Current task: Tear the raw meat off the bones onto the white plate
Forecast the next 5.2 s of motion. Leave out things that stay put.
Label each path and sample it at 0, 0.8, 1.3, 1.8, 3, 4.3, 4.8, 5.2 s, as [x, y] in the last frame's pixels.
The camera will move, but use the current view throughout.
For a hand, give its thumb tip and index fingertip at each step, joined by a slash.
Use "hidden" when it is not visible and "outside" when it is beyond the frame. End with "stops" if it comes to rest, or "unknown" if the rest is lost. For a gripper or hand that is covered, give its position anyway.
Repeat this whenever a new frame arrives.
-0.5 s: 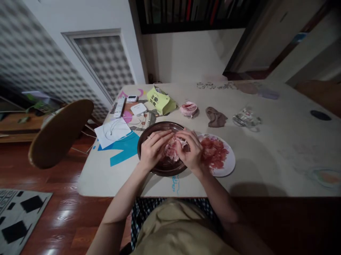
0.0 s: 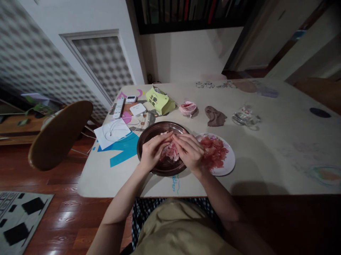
pink-red fleshy chunk with white membrane: [172, 139] [164, 136] [166, 137] [167, 140] [171, 138] [163, 145] [163, 146] [160, 139]
left hand: [169, 143]/[173, 134] [163, 138]/[164, 131] [168, 140]/[166, 131] [172, 146]/[167, 138] [170, 147]/[172, 132] [168, 150]/[165, 140] [170, 150]/[165, 141] [167, 145]/[156, 133]
right hand: [176, 142]/[170, 137] [178, 141]/[170, 136] [171, 142]/[168, 133] [173, 142]/[166, 136] [173, 142]/[170, 140] [170, 150]/[166, 145] [172, 148]/[168, 143] [171, 144]/[166, 141]

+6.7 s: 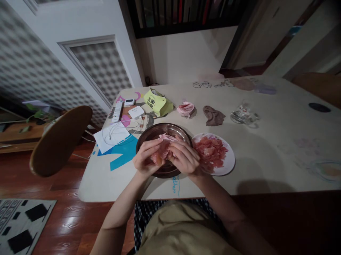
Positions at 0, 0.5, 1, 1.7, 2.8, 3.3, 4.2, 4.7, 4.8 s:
pink-red fleshy chunk with white membrane: [161, 152] [163, 154] [158, 150] [159, 147] [164, 145] [169, 143] [166, 144] [164, 147] [164, 148]
left hand: [168, 155]/[159, 149] [170, 160]/[165, 153] [164, 152]/[160, 143] [164, 150]/[161, 137] [167, 148]/[164, 133] [171, 148]/[168, 138] [166, 147]/[166, 137] [164, 149]/[166, 142] [165, 149]/[166, 142]
right hand: [168, 152]/[165, 149] [168, 152]/[165, 150] [167, 154]/[163, 147] [169, 149]/[166, 141] [172, 147]/[165, 139] [173, 141]/[172, 136] [172, 145]/[166, 134] [170, 149]/[164, 140] [170, 149]/[165, 139]

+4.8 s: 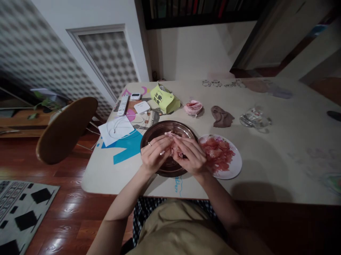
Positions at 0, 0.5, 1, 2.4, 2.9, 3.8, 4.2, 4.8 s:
pink-red fleshy chunk with white membrane: [170, 147] [160, 148] [160, 144] [163, 138] [170, 142] [169, 145] [169, 150] [167, 144]
left hand: [171, 148]/[174, 141] [164, 144]/[165, 138] [165, 143]/[165, 133] [168, 139]/[162, 126] [175, 146]/[174, 137] [169, 146]/[175, 137] [168, 150]/[175, 145] [167, 145]/[171, 136]
right hand: [176, 148]/[173, 138] [176, 152]/[170, 148] [186, 145]/[186, 137] [173, 140]/[168, 137] [177, 139]/[171, 140] [174, 151]/[170, 144] [173, 152]/[170, 148] [173, 149]/[169, 144]

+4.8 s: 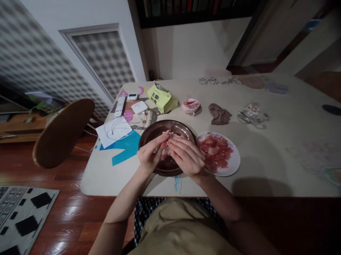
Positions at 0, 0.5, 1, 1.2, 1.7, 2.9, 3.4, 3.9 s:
pink-red fleshy chunk with white membrane: [165, 144] [164, 144] [162, 142] [162, 142] [164, 146] [169, 149] [169, 151] [167, 152]
left hand: [165, 144]/[169, 136] [163, 145]/[166, 139] [165, 144]/[162, 136] [166, 144]/[162, 137] [164, 146]/[167, 141] [164, 151]/[170, 150] [172, 156]/[172, 144] [168, 156]/[174, 149]
right hand: [171, 148]/[167, 143] [178, 141]/[173, 141] [171, 145]/[168, 138] [169, 146]/[167, 137] [176, 148]/[169, 143] [182, 150]/[171, 148] [176, 160]/[170, 156] [183, 152]/[174, 149]

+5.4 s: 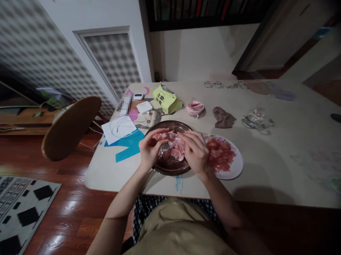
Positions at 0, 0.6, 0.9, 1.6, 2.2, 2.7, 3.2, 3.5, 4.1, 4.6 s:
pink-red fleshy chunk with white membrane: [161, 136] [167, 135] [171, 137] [175, 142] [176, 146] [178, 151] [177, 156] [176, 156] [176, 155] [178, 154]
left hand: [168, 139]/[165, 131] [171, 142]/[166, 130] [172, 143]/[173, 133] [172, 147]/[175, 136] [172, 150]/[174, 140] [173, 152]/[176, 145] [173, 156]/[172, 147] [173, 157]/[176, 150] [174, 160]/[175, 152] [178, 159]/[180, 148]
right hand: [189, 141]/[176, 133] [180, 143]/[175, 137] [179, 144]/[175, 140] [179, 149]/[176, 144] [177, 149]/[176, 147] [178, 155]/[177, 153] [183, 164]/[182, 164] [183, 164]/[181, 163] [182, 163]/[177, 162] [181, 158]/[182, 151]

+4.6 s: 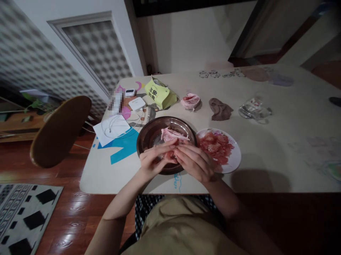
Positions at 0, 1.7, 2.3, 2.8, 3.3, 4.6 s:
pink-red fleshy chunk with white membrane: [172, 153] [171, 149] [184, 145] [175, 162] [176, 162] [165, 147]
small red piece of flesh: hidden hidden [160, 139] [197, 135] [216, 144] hidden
left hand: [173, 158]/[173, 147] [165, 155]/[172, 144] [166, 143]/[163, 132] [199, 136]/[203, 138] [210, 140]/[231, 149] [160, 150]/[167, 138]
right hand: [176, 157]/[175, 150] [175, 153]/[172, 147] [181, 140]/[178, 138] [176, 164]/[173, 160] [177, 165]/[171, 161] [169, 154]/[163, 148]

